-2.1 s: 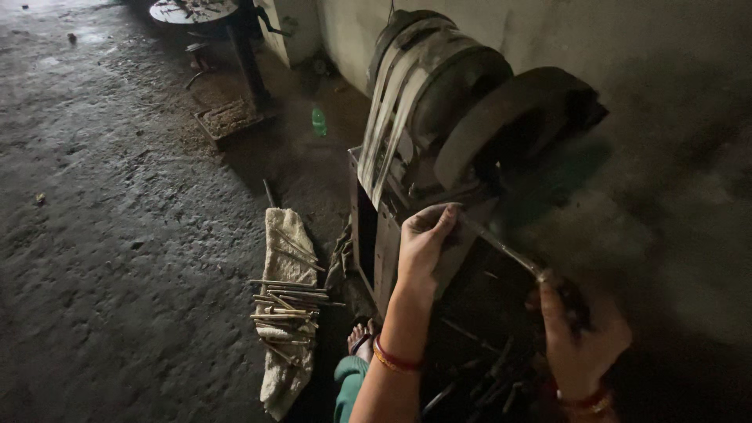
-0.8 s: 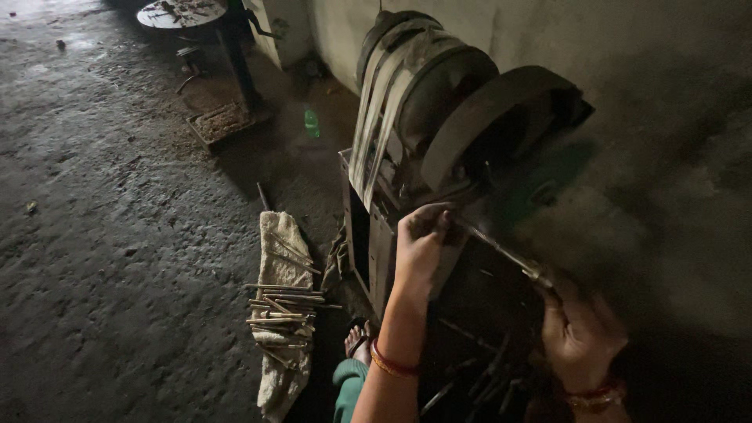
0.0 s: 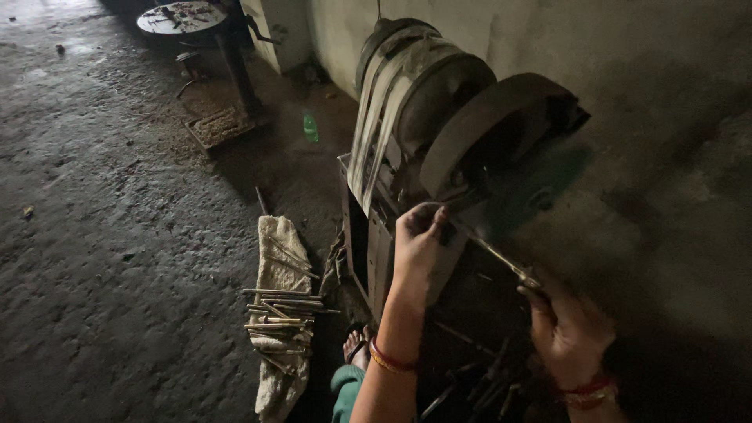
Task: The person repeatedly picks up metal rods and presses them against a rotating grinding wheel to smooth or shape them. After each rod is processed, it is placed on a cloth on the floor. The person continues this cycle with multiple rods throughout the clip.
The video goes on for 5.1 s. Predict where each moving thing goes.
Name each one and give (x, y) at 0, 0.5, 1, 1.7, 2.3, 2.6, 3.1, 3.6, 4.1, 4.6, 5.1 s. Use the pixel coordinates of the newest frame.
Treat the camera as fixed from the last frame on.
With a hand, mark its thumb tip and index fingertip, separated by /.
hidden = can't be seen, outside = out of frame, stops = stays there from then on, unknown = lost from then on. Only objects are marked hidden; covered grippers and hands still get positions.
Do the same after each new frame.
right hand: (529, 287)/(541, 272) (553, 291)/(560, 282) (533, 283)/(544, 282) (530, 294)/(546, 279) (528, 276)/(531, 270) (530, 289)/(548, 274) (522, 276)/(536, 268) (543, 289)/(560, 292) (546, 283)/(548, 289) (532, 286)/(553, 296) (550, 286)/(550, 291)

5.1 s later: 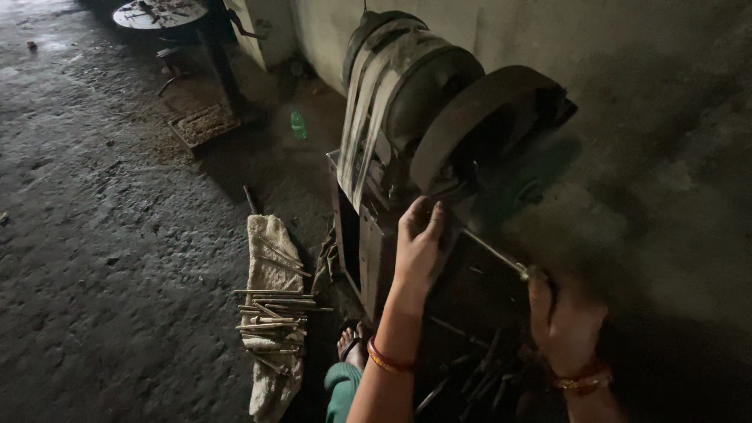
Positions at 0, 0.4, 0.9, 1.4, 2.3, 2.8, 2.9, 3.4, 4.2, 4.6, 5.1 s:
threaded metal rod with nut: (493, 251) (493, 246) (508, 246) (507, 249) (502, 249) (493, 252) (491, 251) (497, 246) (491, 243) (500, 249) (489, 240)
left hand: (437, 208)/(428, 196) (440, 205)/(442, 207) (455, 207)/(458, 215) (452, 208)/(455, 214) (444, 209)/(450, 215) (438, 206)/(441, 203) (441, 205)/(440, 202) (447, 207)/(451, 214) (442, 199)/(446, 209) (447, 205)/(451, 207) (435, 205)/(431, 200)
right hand: (538, 276)/(538, 281) (534, 267)/(533, 282) (546, 265)/(544, 265) (555, 261)/(546, 272) (537, 269)/(535, 268) (527, 282)/(534, 268) (524, 283)/(536, 271) (535, 267)/(536, 272) (533, 263)/(535, 278) (544, 271)/(544, 277) (527, 263)/(529, 262)

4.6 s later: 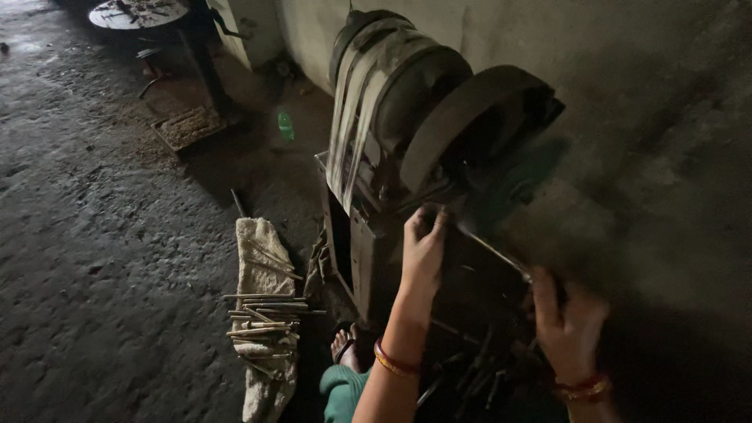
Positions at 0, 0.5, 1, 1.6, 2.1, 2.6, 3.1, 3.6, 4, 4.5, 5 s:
threaded metal rod with nut: (495, 251) (483, 243) (479, 247) (480, 251) (485, 244) (486, 268) (492, 270) (493, 270) (488, 267) (491, 267) (487, 258)
left hand: (440, 208)/(444, 210) (429, 208)/(424, 203) (431, 208)/(440, 200) (428, 210)/(434, 211) (430, 202)/(433, 201) (437, 239)/(452, 235) (491, 269)/(509, 259) (493, 266)/(511, 258) (497, 268)/(513, 250) (498, 268)/(516, 254) (493, 258)/(508, 239)
right hand: (539, 273)/(539, 279) (522, 265)/(524, 264) (513, 283)/(526, 263) (511, 282)/(524, 270) (520, 272)/(528, 265) (502, 291)/(512, 291) (510, 294)/(522, 280) (508, 294)/(522, 277) (516, 304)/(520, 287) (518, 309)/(520, 292) (514, 292)/(513, 274)

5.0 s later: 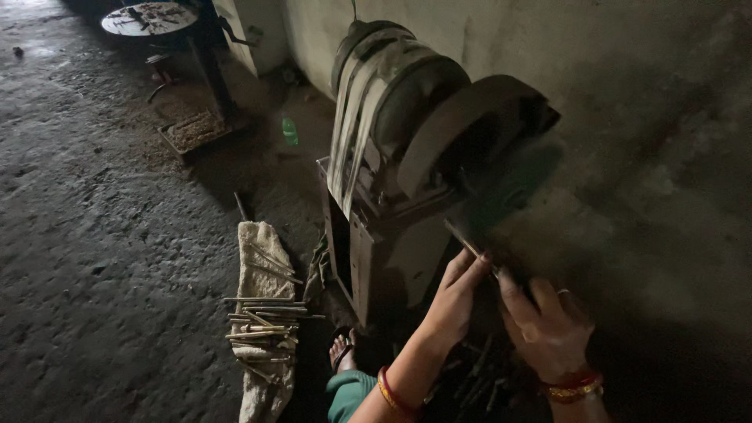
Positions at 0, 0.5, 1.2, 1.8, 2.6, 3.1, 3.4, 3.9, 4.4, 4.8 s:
threaded metal rod with nut: (479, 255) (486, 261) (489, 269) (484, 257) (488, 265) (476, 254) (484, 261) (489, 266) (476, 253) (489, 267)
left hand: (485, 255)/(501, 237) (496, 265)/(512, 247) (490, 271)/(506, 256) (484, 254)/(503, 248) (487, 264)/(506, 252) (479, 251)/(493, 235) (484, 261)/(503, 243) (491, 266)/(505, 254) (472, 248)/(486, 239) (484, 264)/(501, 249)
right hand: (507, 288)/(505, 271) (511, 301)/(518, 284) (507, 298)/(515, 296) (494, 293)/(514, 273) (506, 302)/(517, 283) (500, 304)/(504, 273) (502, 311)/(517, 282) (501, 314)/(525, 293) (481, 296)/(510, 280) (497, 314)/(524, 297)

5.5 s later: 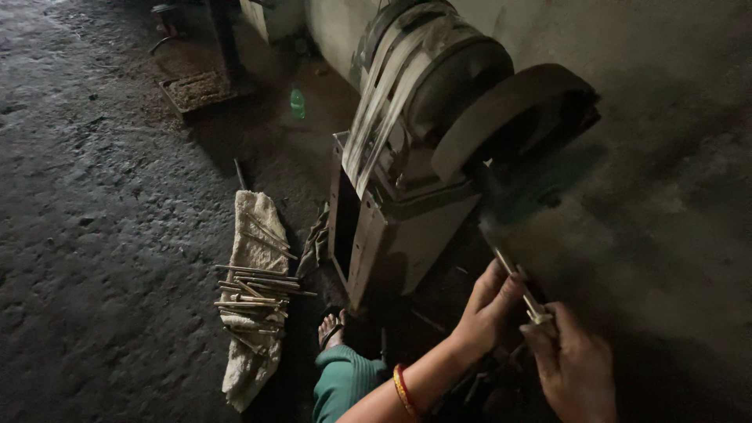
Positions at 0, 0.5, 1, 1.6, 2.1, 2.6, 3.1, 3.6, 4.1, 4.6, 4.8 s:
right hand: (525, 322)/(540, 318) (535, 312)/(536, 319) (529, 315)/(546, 296) (551, 304)/(540, 300) (549, 307)/(544, 298) (546, 317)/(547, 306) (552, 319)/(539, 319) (535, 326)/(547, 315) (532, 313)/(531, 324) (556, 341)/(535, 344) (539, 362)/(544, 321)

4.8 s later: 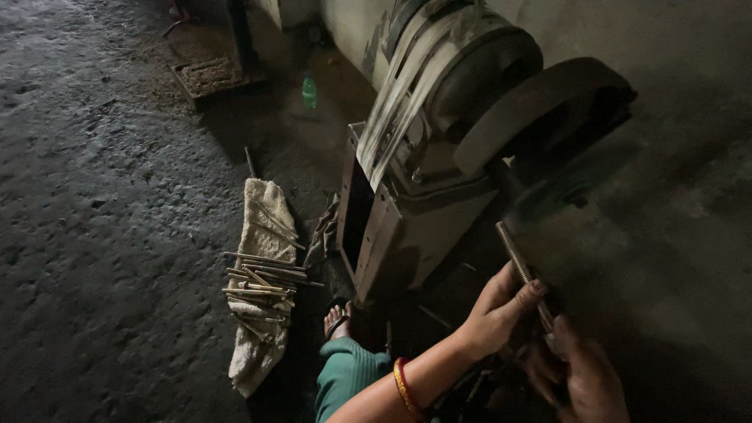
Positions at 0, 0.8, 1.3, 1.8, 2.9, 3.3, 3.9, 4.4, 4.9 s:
threaded metal rod with nut: (528, 276) (522, 272) (519, 275) (517, 279) (484, 265) stops
left hand: (536, 282)/(550, 261) (534, 275)/(543, 255) (532, 278)/(540, 268) (528, 281)/(534, 276) (498, 278)/(489, 275) (503, 279)/(494, 278) (498, 279)/(494, 271) (505, 280)/(500, 276) (506, 275)/(500, 273)
right hand: (547, 361)/(554, 320) (537, 316)/(545, 308) (548, 316)/(528, 316) (529, 328)/(520, 310) (449, 311)/(442, 288) (449, 307)/(438, 292) (455, 313)/(450, 284) (456, 315)/(446, 296) (457, 315)/(449, 293)

